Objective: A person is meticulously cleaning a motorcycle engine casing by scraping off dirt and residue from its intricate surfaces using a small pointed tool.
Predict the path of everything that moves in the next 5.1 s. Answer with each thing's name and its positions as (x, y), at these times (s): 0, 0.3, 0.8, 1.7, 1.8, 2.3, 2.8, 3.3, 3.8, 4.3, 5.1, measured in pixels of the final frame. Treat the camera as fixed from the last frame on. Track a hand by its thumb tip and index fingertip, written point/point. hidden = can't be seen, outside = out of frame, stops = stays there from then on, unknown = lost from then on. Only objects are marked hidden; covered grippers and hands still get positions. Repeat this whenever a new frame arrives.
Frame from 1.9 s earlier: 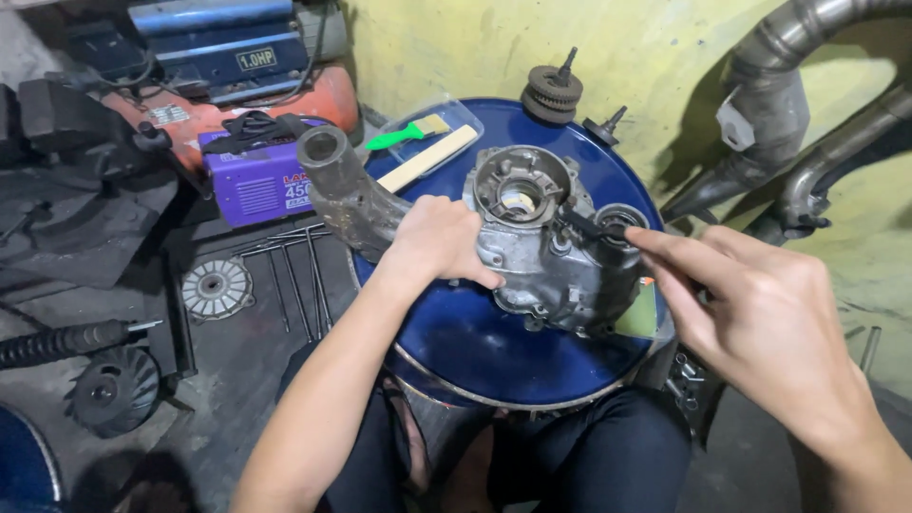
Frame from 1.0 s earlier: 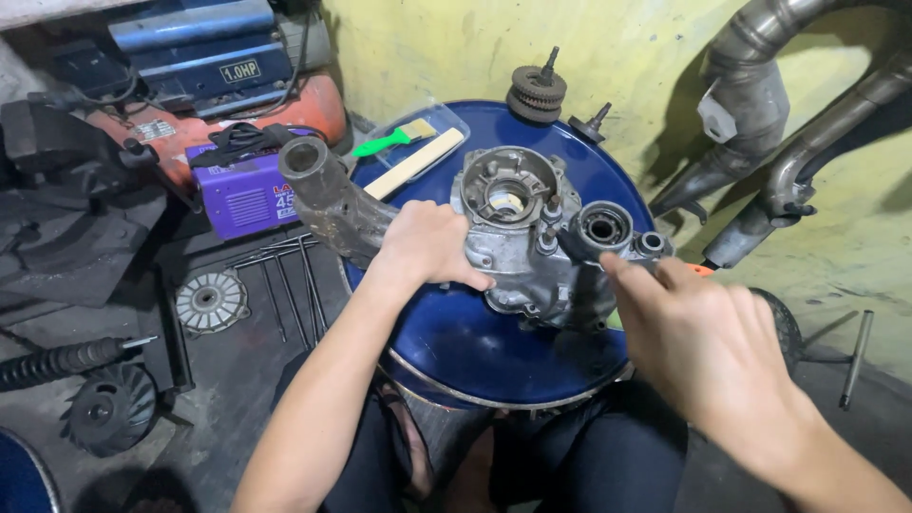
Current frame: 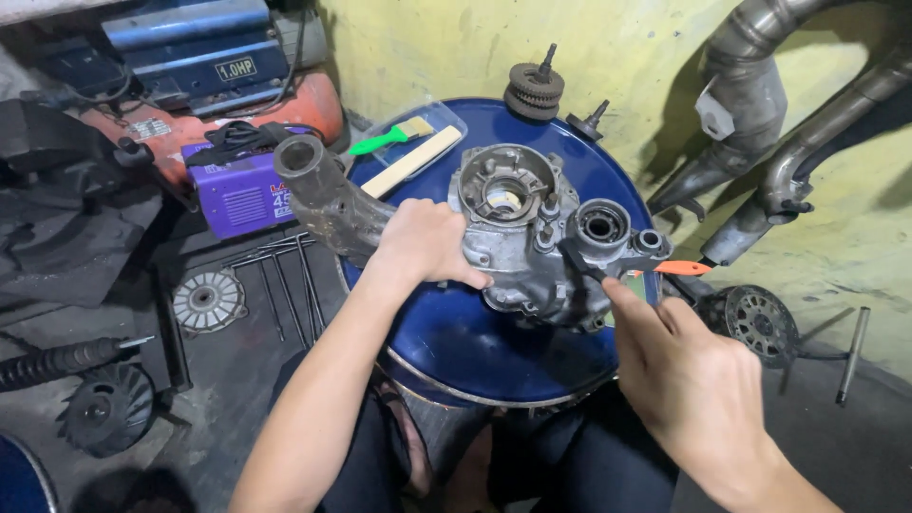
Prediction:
small black cleaning brush: (590, 269) (604, 273) (593, 266) (654, 278) (666, 282) (597, 287) (637, 301) (585, 282) (615, 286) (592, 308) (594, 305)
right hand: (623, 313)/(615, 279) (639, 316)/(631, 284) (629, 310)/(617, 279) (719, 309)/(688, 283) (734, 317)/(701, 295) (643, 317)/(619, 296) (684, 340)/(665, 317) (646, 310)/(610, 290) (669, 319)/(638, 303) (604, 345)/(603, 327) (603, 336)/(592, 340)

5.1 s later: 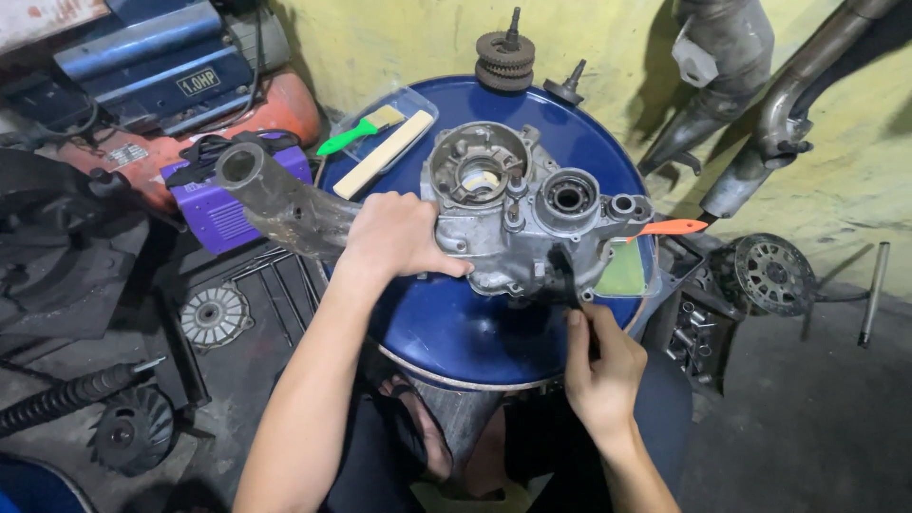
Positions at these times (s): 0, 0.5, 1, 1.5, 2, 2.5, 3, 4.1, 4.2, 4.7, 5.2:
small black cleaning brush: (569, 285) (552, 271) (573, 285) (556, 275) (573, 288) (556, 276) (568, 285) (598, 266) (600, 267) (598, 274) (600, 275)
right hand: (580, 316)/(570, 321) (567, 296)/(551, 298) (586, 319)/(573, 322) (569, 306)/(559, 307) (584, 321)/(574, 323) (570, 308)/(561, 302) (580, 318)/(570, 315) (609, 293)/(586, 296) (610, 294)/(580, 303) stops

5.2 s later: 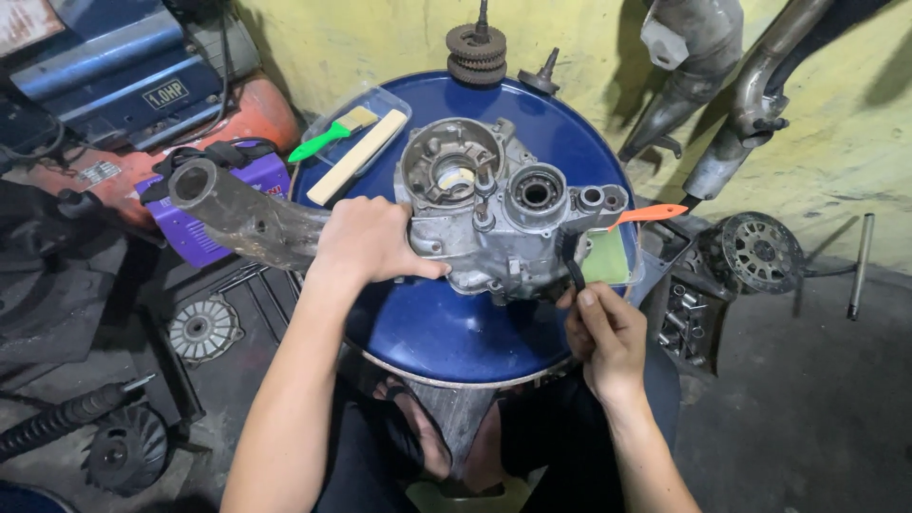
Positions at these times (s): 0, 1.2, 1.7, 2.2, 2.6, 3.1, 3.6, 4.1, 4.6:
small black cleaning brush: (574, 269) (535, 283) (531, 283) (494, 268) (535, 280) (510, 274) (496, 265) (493, 263) (553, 282)
right hand: (587, 291)/(562, 302) (554, 312)/(547, 314) (554, 310)/(551, 315) (510, 293)/(516, 295) (556, 310)/(552, 313) (529, 298)/(532, 300) (514, 291)/(517, 294) (512, 290)/(516, 293) (570, 313)/(568, 309)

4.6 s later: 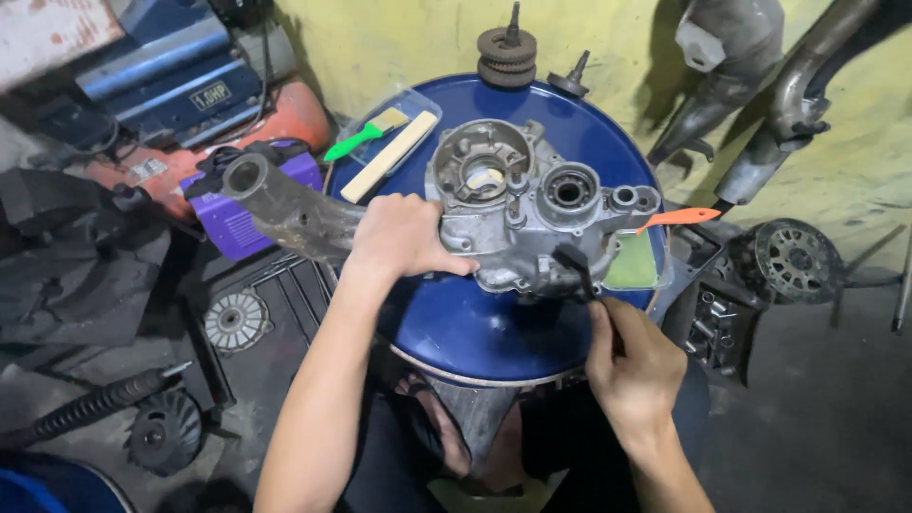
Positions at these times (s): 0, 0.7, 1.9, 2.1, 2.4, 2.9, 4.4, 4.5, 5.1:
small black cleaning brush: (584, 276) (613, 260) (615, 254) (617, 248) (611, 260) (615, 263) (630, 254) (630, 255) (616, 262)
right hand: (600, 307)/(598, 303) (627, 278)/(606, 291) (623, 270)/(609, 293) (627, 261)/(603, 283) (621, 277)/(605, 298) (628, 280)/(610, 302) (643, 269)/(622, 290) (642, 270)/(621, 293) (626, 276)/(609, 299)

